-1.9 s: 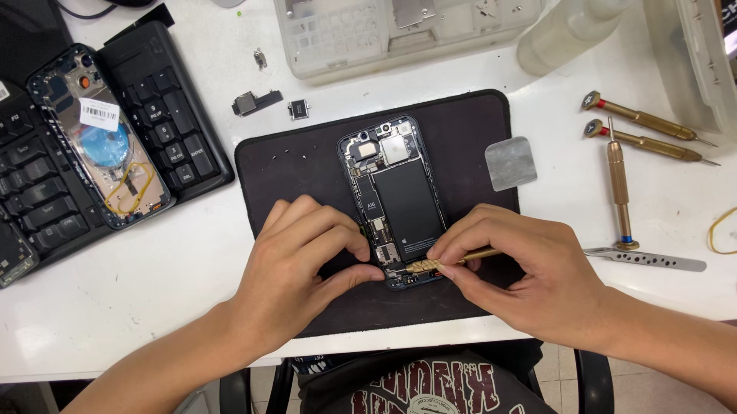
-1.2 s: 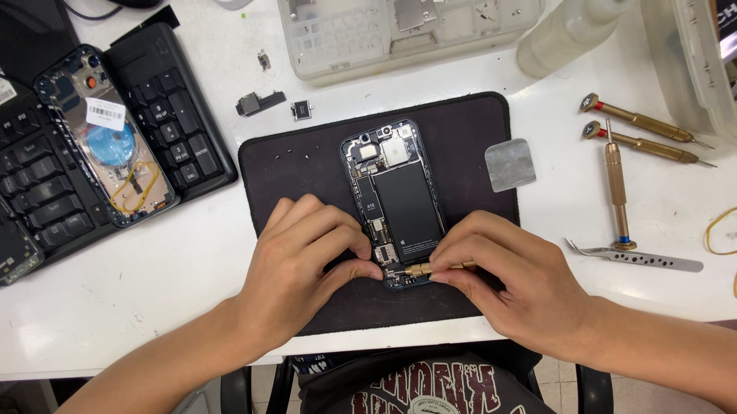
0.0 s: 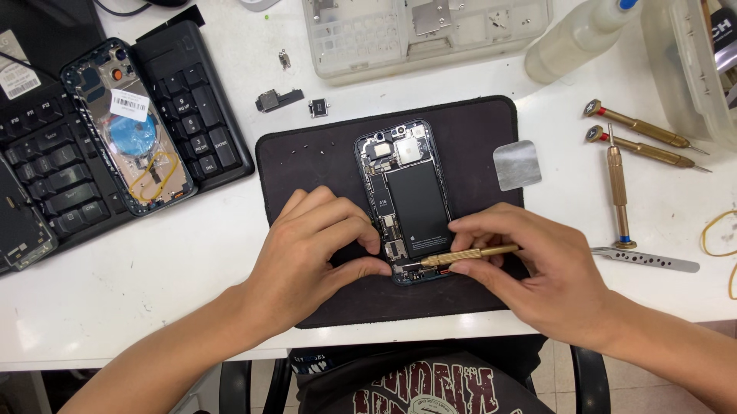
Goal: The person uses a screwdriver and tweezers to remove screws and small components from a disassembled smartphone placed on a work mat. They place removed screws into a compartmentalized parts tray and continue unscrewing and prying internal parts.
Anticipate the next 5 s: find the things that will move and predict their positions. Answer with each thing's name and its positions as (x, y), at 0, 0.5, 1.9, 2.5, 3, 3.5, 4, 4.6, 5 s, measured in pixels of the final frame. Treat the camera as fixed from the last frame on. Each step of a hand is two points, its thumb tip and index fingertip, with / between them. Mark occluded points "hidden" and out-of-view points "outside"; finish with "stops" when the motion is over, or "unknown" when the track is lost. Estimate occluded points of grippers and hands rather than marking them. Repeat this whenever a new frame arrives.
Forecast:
opened smartphone with battery: (407, 202) (410, 202) (410, 202) (410, 201) (411, 201) (413, 201) (416, 204) (416, 204) (428, 226)
brass screwdriver: (466, 254) (465, 255) (463, 258) (462, 258) (466, 257) (476, 253) (486, 245) (581, 250) (639, 234)
left hand: (386, 276)/(370, 252) (388, 277)/(376, 253) (389, 278)/(377, 253) (389, 277)/(377, 253) (391, 277)/(377, 252) (397, 279)/(388, 268) (276, 154)/(274, 137) (360, 266)/(388, 234) (402, 210)/(458, 194)
right hand: (459, 271)/(457, 225) (454, 272)/(446, 231) (450, 280)/(445, 239) (456, 272)/(445, 237) (458, 272)/(449, 237) (473, 267)/(466, 226) (487, 257)/(480, 216) (570, 240)/(642, 168) (640, 231)/(735, 163)

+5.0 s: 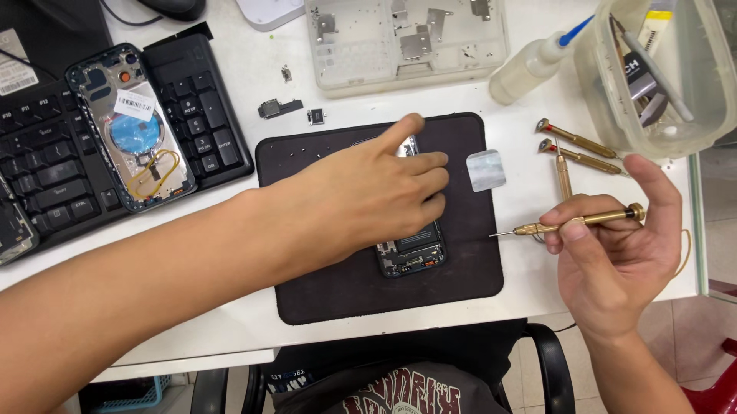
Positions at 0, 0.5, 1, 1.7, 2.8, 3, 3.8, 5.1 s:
opened smartphone with battery: (405, 224) (433, 254) (439, 268) (440, 268) (440, 267) (440, 268) (438, 267) (429, 198)
brass screwdriver: (572, 223) (554, 308) (498, 294) (485, 306) (486, 296) (482, 287) (484, 290) (554, 256)
left hand: (384, 207)/(431, 194) (408, 285)/(415, 221) (425, 312)/(392, 250) (423, 317)/(394, 251) (424, 313)/(407, 241) (423, 314)/(404, 241) (423, 315)/(410, 239) (432, 276)/(467, 230)
right hand: (573, 220)/(631, 165) (528, 302)/(584, 312) (485, 301)/(498, 320) (462, 318)/(453, 326) (465, 339)/(454, 338) (470, 332)/(461, 331) (479, 339)/(481, 338) (583, 263)/(615, 237)

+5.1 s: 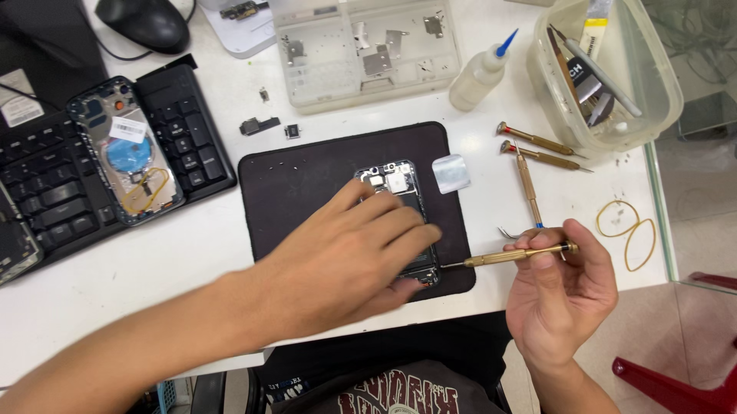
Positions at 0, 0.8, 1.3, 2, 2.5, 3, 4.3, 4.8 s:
opened smartphone with battery: (397, 207) (396, 232) (396, 232) (396, 232) (396, 232) (398, 233) (406, 230) (405, 228)
brass screwdriver: (515, 254) (522, 242) (522, 244) (520, 243) (501, 256) (440, 270) (577, 191) (563, 190)
left hand: (400, 275)/(426, 230) (269, 162)/(250, 163) (289, 158)/(287, 151) (292, 166)/(293, 158) (380, 319)/(374, 284) (382, 306)/(371, 276) (391, 297)/(377, 261) (389, 295)/(378, 261)
right hand: (541, 259)/(565, 232) (545, 245)/(566, 227) (544, 247)/(565, 229) (544, 245)/(564, 227) (541, 229)/(521, 243) (434, 280)/(452, 244) (576, 202)/(561, 179) (560, 211)/(531, 191)

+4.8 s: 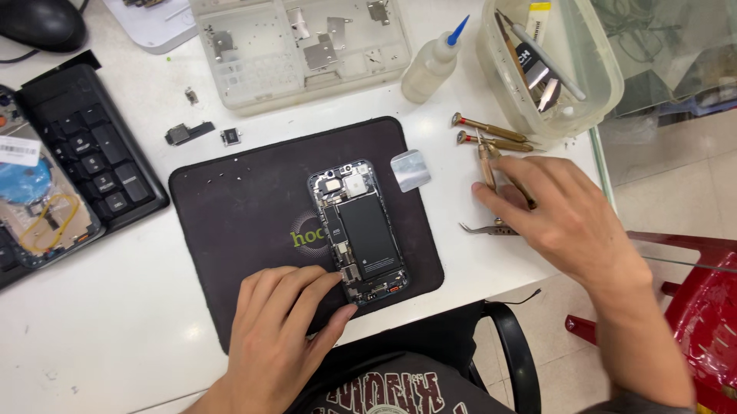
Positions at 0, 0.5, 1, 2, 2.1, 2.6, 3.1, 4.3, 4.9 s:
brass screwdriver: (515, 182) (496, 185) stops
gold screwdriver with blue band: (488, 175) (474, 248) (383, 289) (348, 301) (357, 306) (360, 305) (357, 310) (388, 297) (420, 263)
left hand: (349, 310)/(333, 276) (349, 316)/(332, 278) (348, 317)/(330, 278) (347, 320)/(330, 283) (347, 320)/(330, 283) (345, 323)/(329, 282) (342, 328)/(328, 285) (348, 320)/(328, 282) (320, 299)/(308, 308)
right hand: (512, 201)/(484, 184) (471, 253)/(491, 230) (377, 299)/(370, 267) (340, 318)/(341, 301) (333, 322)/(333, 303) (381, 324)/(363, 317) (393, 332)/(332, 313) (394, 317)/(332, 278) (409, 270)/(432, 199)

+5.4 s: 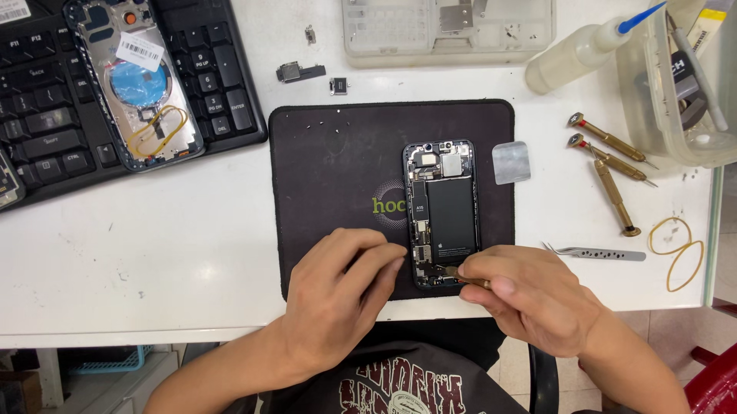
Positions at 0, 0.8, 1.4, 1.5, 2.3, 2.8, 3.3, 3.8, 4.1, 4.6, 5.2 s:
gold screwdriver with blue band: (474, 279) (448, 284) (445, 294) (447, 295) (438, 279) (455, 279) (457, 281) (457, 282) (456, 287) (459, 283) (467, 275)
left hand: (398, 264)/(396, 251) (405, 282)/(408, 264) (403, 284)/(405, 268) (403, 284)/(405, 268) (403, 284)/(406, 268) (404, 284)/(405, 270) (403, 284)/(405, 269) (405, 283)/(405, 270) (404, 286)/(405, 273) (406, 285)/(404, 271) (411, 281)/(391, 278)
right hand: (466, 289)/(495, 269) (433, 300)/(425, 285) (441, 315)/(427, 296) (439, 308)/(423, 296) (431, 304)/(445, 283) (454, 302)/(445, 280) (483, 305)/(447, 271) (490, 308)/(431, 273) (481, 310)/(430, 270) (483, 304)/(422, 270) (483, 291)/(414, 252)

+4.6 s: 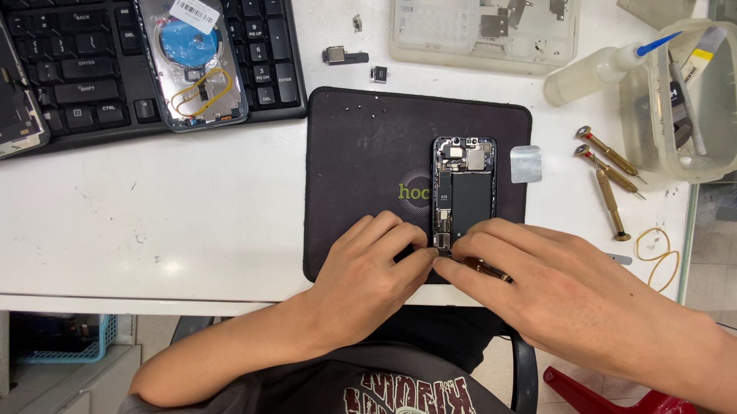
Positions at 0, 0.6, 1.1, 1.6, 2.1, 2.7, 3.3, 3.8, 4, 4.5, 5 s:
gold screwdriver with blue band: (484, 268) (493, 260) (523, 260) (517, 245) (550, 244) (567, 243) (563, 236) (553, 237) (551, 237) (548, 239) (567, 242)
left hand: (432, 268)/(433, 255) (440, 264)/(422, 260) (433, 263)/(434, 249) (441, 270)/(446, 252) (420, 238)/(423, 225) (427, 107)/(433, 96) outside outside outside (406, 0)/outside (445, 197)/(453, 167)
right hand: (504, 289)/(450, 254) (504, 277)/(445, 236) (511, 281)/(489, 217) (508, 256)/(519, 196) (539, 247)/(569, 195) (555, 241)/(597, 206) (553, 236)/(592, 198) (543, 238)/(577, 200) (539, 239)/(576, 200) (540, 241)/(571, 201) (551, 238)/(607, 199)

